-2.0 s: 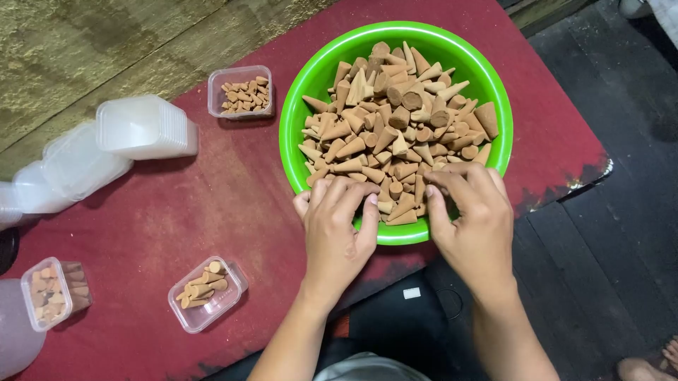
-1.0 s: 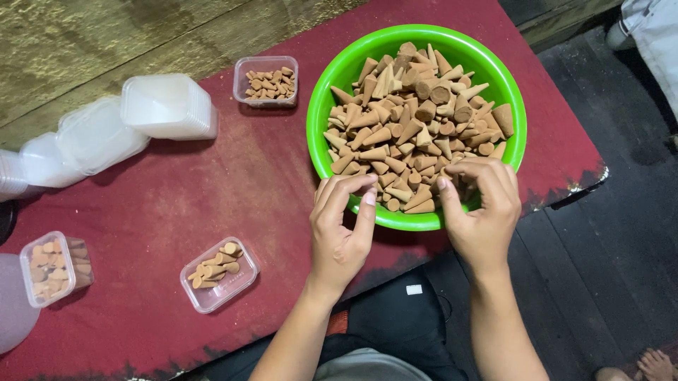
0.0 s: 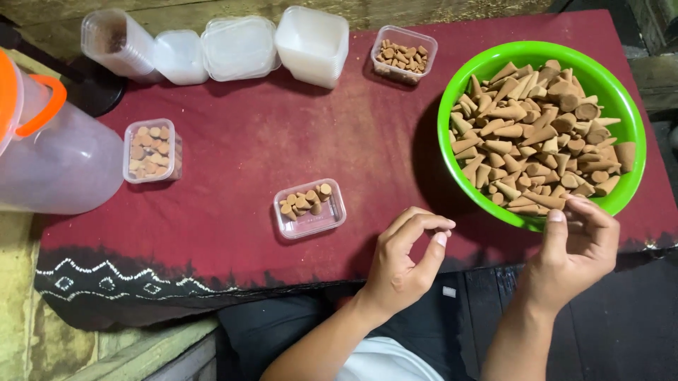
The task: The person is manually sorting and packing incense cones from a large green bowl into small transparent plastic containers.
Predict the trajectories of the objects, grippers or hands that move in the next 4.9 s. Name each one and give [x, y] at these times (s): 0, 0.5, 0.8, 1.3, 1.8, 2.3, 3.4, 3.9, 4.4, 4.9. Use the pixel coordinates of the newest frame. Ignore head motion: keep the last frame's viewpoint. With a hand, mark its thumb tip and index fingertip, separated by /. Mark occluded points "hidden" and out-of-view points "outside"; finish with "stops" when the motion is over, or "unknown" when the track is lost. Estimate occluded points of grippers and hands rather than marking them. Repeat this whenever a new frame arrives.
brown incense cone: [546, 200] [454, 218] [377, 240] [347, 241] [332, 215] [316, 203] hidden hidden hidden hidden
left hand: [442, 234]/[451, 227] [398, 248]/[407, 238] [356, 255]/[355, 240] [325, 251]/[328, 245] [285, 241]/[290, 232] [262, 235]/[270, 229] [260, 238]/[269, 231] [262, 236]/[270, 231] stops
right hand: [558, 210]/[573, 205] [468, 223]/[472, 210] [395, 241]/[399, 226] [363, 242]/[363, 229] [345, 216]/[346, 207] [318, 208]/[315, 205] [324, 202]/[319, 197] [321, 201]/[318, 195] stops

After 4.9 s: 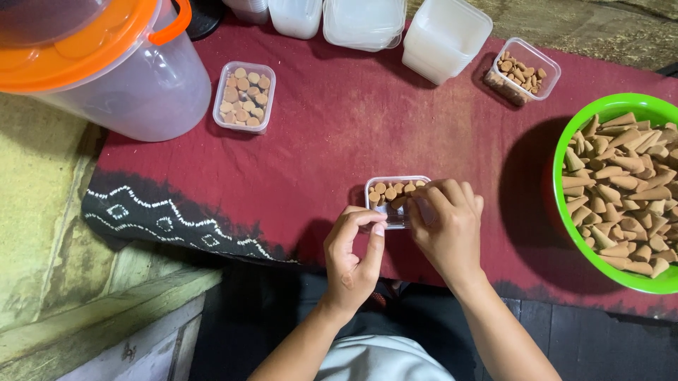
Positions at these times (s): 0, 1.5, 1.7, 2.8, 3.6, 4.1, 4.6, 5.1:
brown incense cone: hidden hidden hidden hidden [639, 279] [529, 267] [462, 223] [425, 204]
left hand: [379, 225]/[385, 221] [599, 251]/[613, 239] [624, 246]/[639, 239] [624, 241]/[630, 236] [629, 277]/[625, 268] [523, 267]/[528, 257] [420, 229]/[430, 222] [380, 210]/[386, 199]
right hand: [411, 199]/[413, 196] [618, 245]/[625, 240] [645, 243]/[652, 240] [643, 259]/[632, 248] [601, 282]/[600, 266] [505, 265]/[511, 259] [450, 228]/[457, 214] [427, 207]/[429, 205]

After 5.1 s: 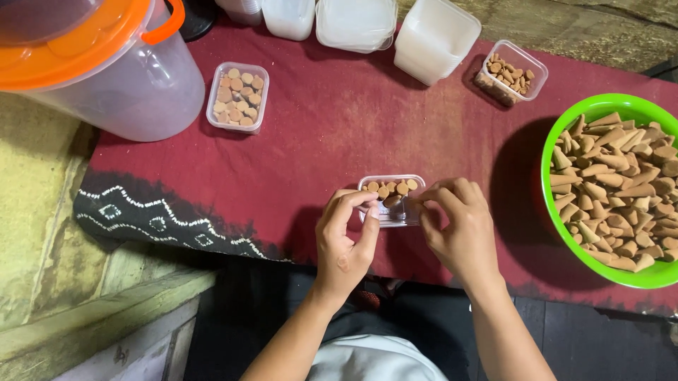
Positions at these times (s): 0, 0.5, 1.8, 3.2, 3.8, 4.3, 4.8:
brown incense cone: hidden hidden hidden hidden hidden [645, 226] [591, 264]
left hand: [372, 206]/[378, 195] [390, 202]/[394, 193] [423, 219]/[426, 207] [594, 234]/[602, 225] [599, 200]/[611, 190] [601, 209]/[607, 203] [602, 279]/[607, 272]
right hand: [419, 204]/[421, 202] [413, 204]/[415, 199] [431, 212]/[439, 201] [617, 268]/[612, 272] [639, 226]/[651, 223] [644, 229]/[652, 227] [580, 264]/[577, 247]

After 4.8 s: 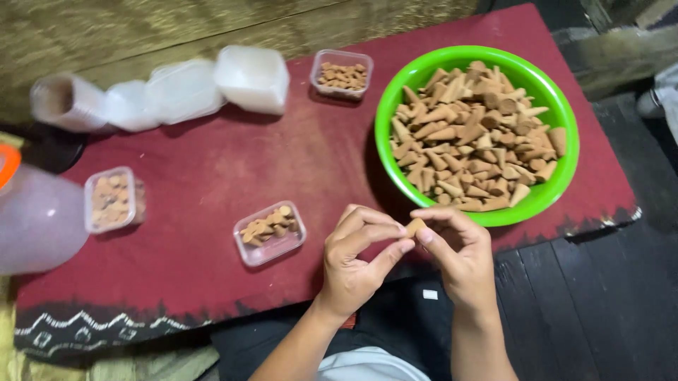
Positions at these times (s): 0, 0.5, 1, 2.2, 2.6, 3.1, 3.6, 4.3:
brown incense cone: [414, 228] [339, 280] [308, 309] [316, 291] [299, 284] [289, 274] [286, 271] [302, 253]
left hand: [413, 241]/[407, 235] [318, 303]/[322, 290] [290, 332]/[282, 320] [304, 306]/[293, 290] [283, 298]/[272, 284] [259, 287]/[257, 281] [255, 285]/[254, 276] [230, 278]/[234, 270]
right hand: [420, 228]/[415, 213] [343, 274]/[341, 278] [307, 297]/[330, 313] [317, 279]/[317, 294] [304, 276]/[305, 281] [297, 279]/[296, 264] [288, 285]/[294, 272] [290, 264]/[293, 254]

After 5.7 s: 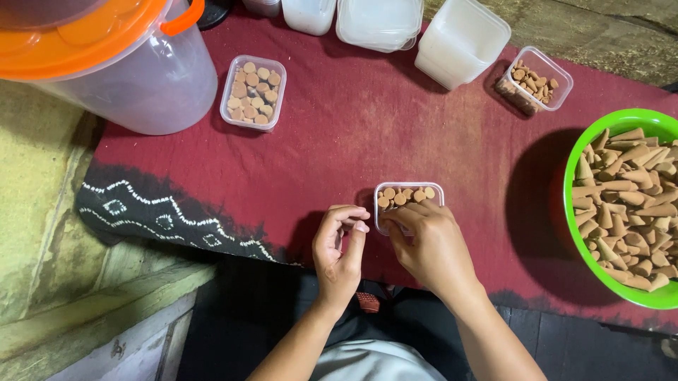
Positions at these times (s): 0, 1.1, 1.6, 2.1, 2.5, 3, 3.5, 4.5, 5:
left hand: [361, 220]/[366, 214] [444, 267]/[449, 258] [579, 275]/[591, 261] [607, 234]/[614, 228] [590, 233]/[586, 222] [600, 229]/[600, 221] [663, 301]/[669, 299] [536, 317]/[528, 307] [526, 312]/[522, 294]
right hand: [386, 223]/[384, 224] [514, 261]/[507, 275] [640, 287]/[632, 298] [664, 266]/[668, 272] [648, 258]/[645, 264] [641, 257]/[641, 265] [639, 291]/[636, 287] [557, 297]/[553, 290] [537, 296]/[532, 287]

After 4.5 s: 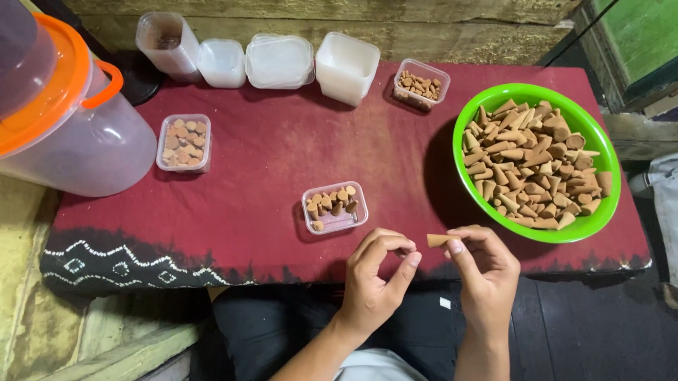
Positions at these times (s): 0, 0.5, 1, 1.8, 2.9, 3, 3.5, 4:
brown incense cone: [440, 240] [423, 243] [414, 241] [394, 248] [382, 254] [371, 252] [357, 218] [318, 210]
left hand: [417, 253]/[414, 248] [415, 253]/[409, 239] [402, 250]/[396, 233] [389, 256]/[384, 242] [377, 262]/[370, 251] [367, 260]/[359, 250] [308, 234]/[313, 227] [285, 222]/[290, 216]
right hand: [450, 239]/[448, 235] [435, 243]/[431, 237] [426, 242]/[422, 235] [406, 252]/[408, 246] [388, 259]/[392, 254] [376, 259]/[380, 251] [361, 223]/[362, 216] [334, 216]/[325, 211]

